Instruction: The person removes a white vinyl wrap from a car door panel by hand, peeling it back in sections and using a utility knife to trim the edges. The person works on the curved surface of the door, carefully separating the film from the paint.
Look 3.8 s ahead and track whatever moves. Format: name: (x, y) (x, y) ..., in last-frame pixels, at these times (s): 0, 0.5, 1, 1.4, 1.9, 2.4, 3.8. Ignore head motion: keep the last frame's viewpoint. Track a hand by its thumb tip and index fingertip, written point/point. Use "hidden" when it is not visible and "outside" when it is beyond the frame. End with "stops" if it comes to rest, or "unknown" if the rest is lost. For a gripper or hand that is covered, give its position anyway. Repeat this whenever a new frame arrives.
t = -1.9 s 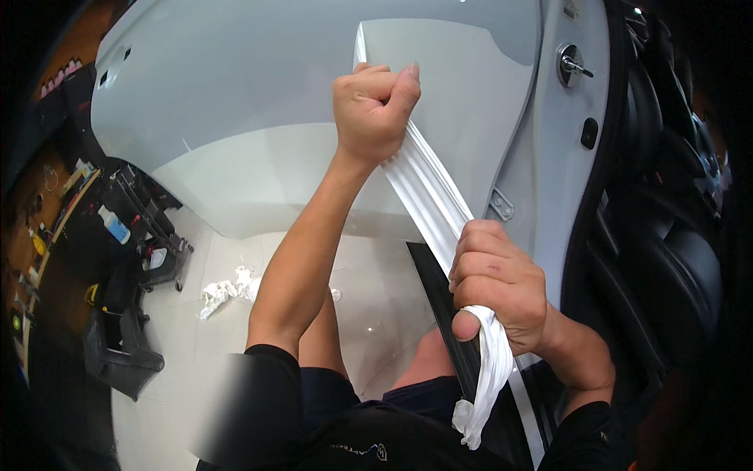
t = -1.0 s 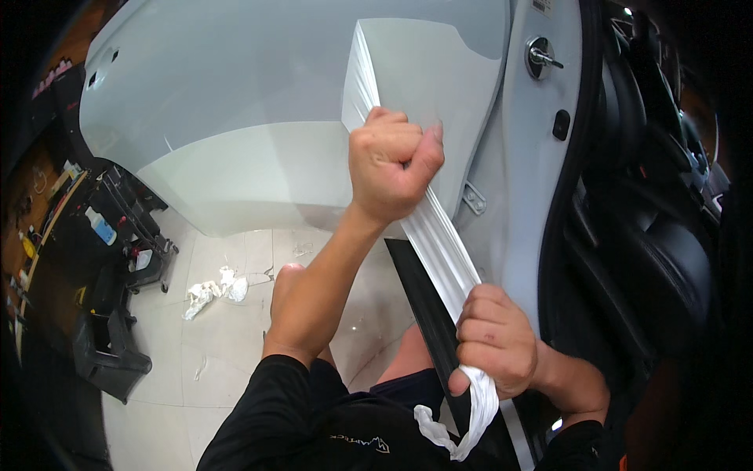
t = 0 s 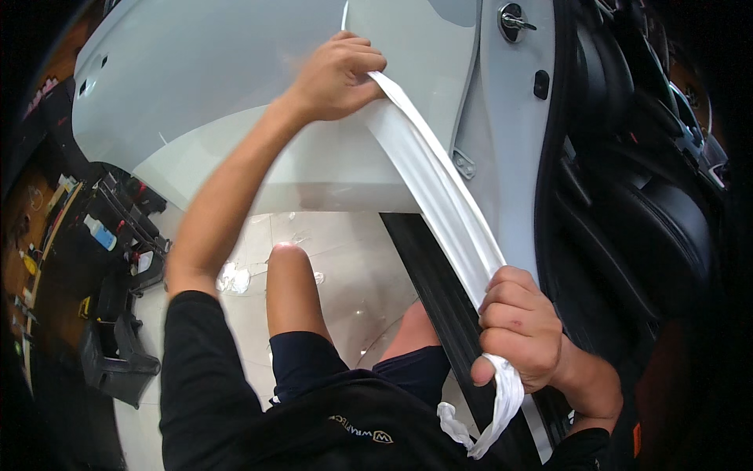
long white vinyl wrap strip: (441, 200) (457, 218) (415, 168) (343, 108) (360, 114) (382, 121) (446, 147)
left hand: (374, 80)/(359, 74) (408, 114)/(389, 114) (386, 115)/(372, 128) (326, 127)/(345, 125) (341, 163)/(339, 142) (367, 177)/(394, 189) (430, 282)/(433, 280)
right hand: (455, 385)/(488, 349) (465, 408)/(501, 379) (455, 307)/(447, 266) (374, 84)/(333, 67) (374, 91)/(370, 81) (397, 122)/(402, 114) (451, 199)/(458, 192)

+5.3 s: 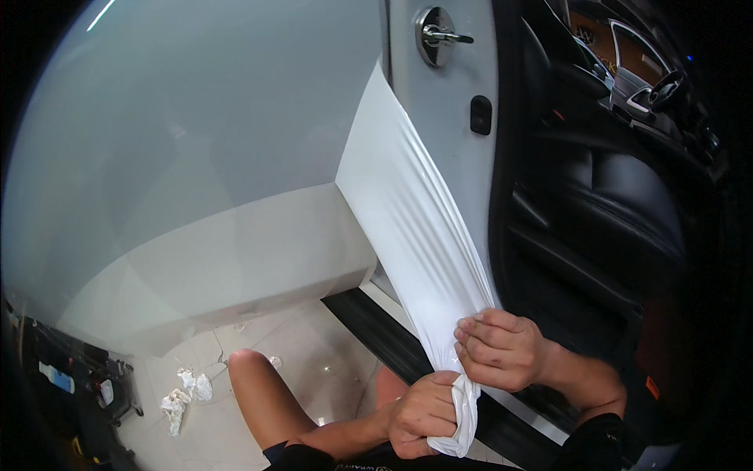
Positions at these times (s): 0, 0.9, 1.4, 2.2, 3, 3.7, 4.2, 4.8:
long white vinyl wrap strip: (435, 265) (471, 263) (484, 268) (533, 270) (569, 259) (492, 266) (417, 272) (324, 398)
left hand: (447, 445)/(446, 434) (420, 274)/(449, 239) (500, 230)/(461, 206) (551, 210)/(502, 202) (579, 194)/(534, 192) (502, 194)/(464, 184) (458, 213)/(431, 215) (379, 310)/(354, 319)
right hand: (465, 357)/(471, 352) (474, 370)/(484, 326) (495, 393)/(505, 344) (521, 383)/(532, 350) (531, 343)/(565, 343) (498, 376)/(513, 339) (402, 387)/(405, 365) (359, 416)/(340, 391)

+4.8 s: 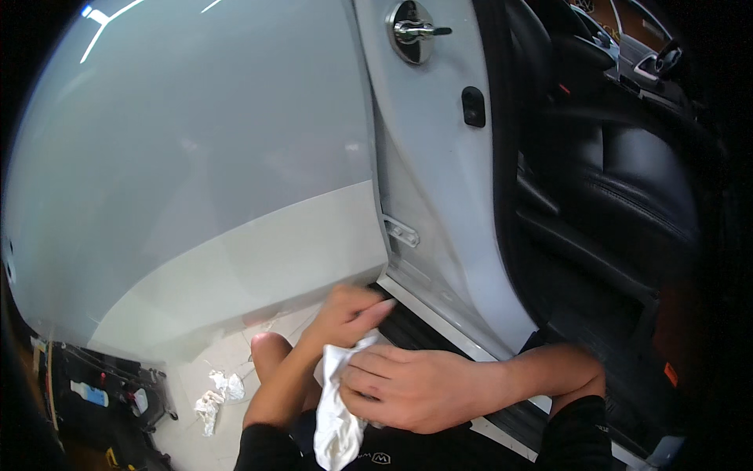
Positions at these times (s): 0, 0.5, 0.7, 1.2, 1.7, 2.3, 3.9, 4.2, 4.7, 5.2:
long white vinyl wrap strip: (341, 394) (245, 418) (220, 434) outside stops
left hand: (389, 308)/(366, 318) (176, 408)/(168, 425) (160, 460)/outside (168, 433)/(159, 433) (96, 324)/(89, 325) (103, 314)/(91, 316) (103, 317)/(93, 319) (101, 312)/(93, 315) (99, 315)/(92, 318) (95, 315)/(86, 316)
right hand: (369, 413)/(350, 390) (397, 361)/(395, 354) (405, 364)/(402, 356) (394, 335)/(390, 330) (352, 369)/(353, 366) (313, 396)/(319, 394) (326, 395)/(332, 395) (326, 393)/(333, 394) (331, 394)/(337, 394) (343, 394)/(347, 396)

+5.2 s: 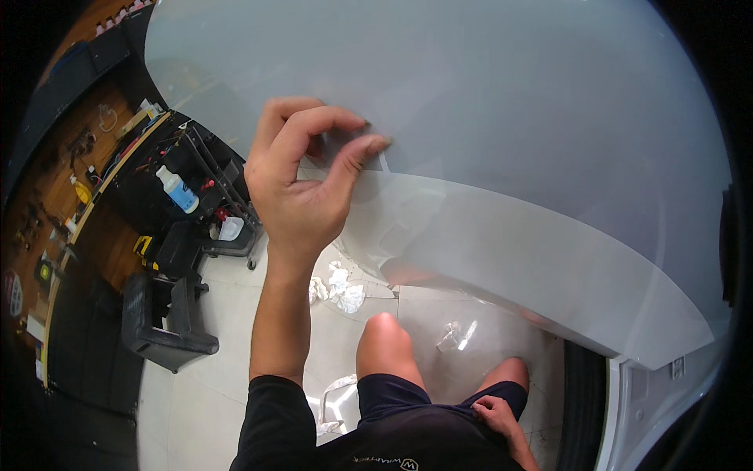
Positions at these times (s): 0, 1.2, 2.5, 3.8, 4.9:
left hand: (375, 139)/(356, 124) (319, 225)/(276, 219) (332, 395)/(297, 399) (369, 138)/(365, 130) (364, 140)/(360, 134)
right hand: (476, 405)/(474, 408) (481, 349)/(480, 350) (438, 354)/(440, 356) (478, 395)/(477, 395) (480, 393)/(478, 395)

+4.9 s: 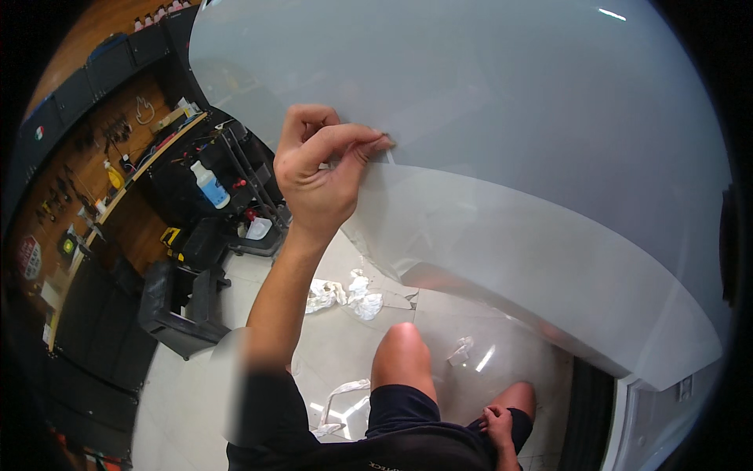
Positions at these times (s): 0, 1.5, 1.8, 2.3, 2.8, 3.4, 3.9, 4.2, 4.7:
left hand: (379, 141)/(375, 134) (377, 129)/(371, 125) (373, 125)/(367, 126) (372, 136)/(368, 132) (371, 126)/(369, 128) (374, 131)/(368, 128) (372, 124)/(367, 125) stops

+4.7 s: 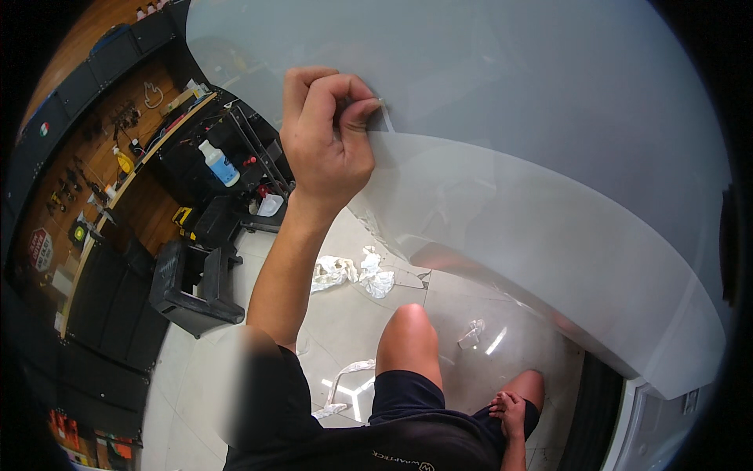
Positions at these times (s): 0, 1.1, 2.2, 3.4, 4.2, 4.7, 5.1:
small white vinyl sliver: (387, 117) (385, 115) (390, 118) (401, 106) (392, 106) (400, 98) (340, 102)
left hand: (365, 92)/(360, 94) (357, 103)/(362, 104) (367, 99)/(330, 64) (397, 116)/(388, 94) (342, 87)/(328, 79) (395, 127)/(388, 112) (326, 109)/(317, 102)
right hand: (505, 393)/(499, 395) (506, 392)/(500, 395) (416, 140)/(407, 114) (408, 88)/(417, 81) (398, 99)/(401, 86) (377, 91)/(374, 84) (411, 115)/(398, 88)

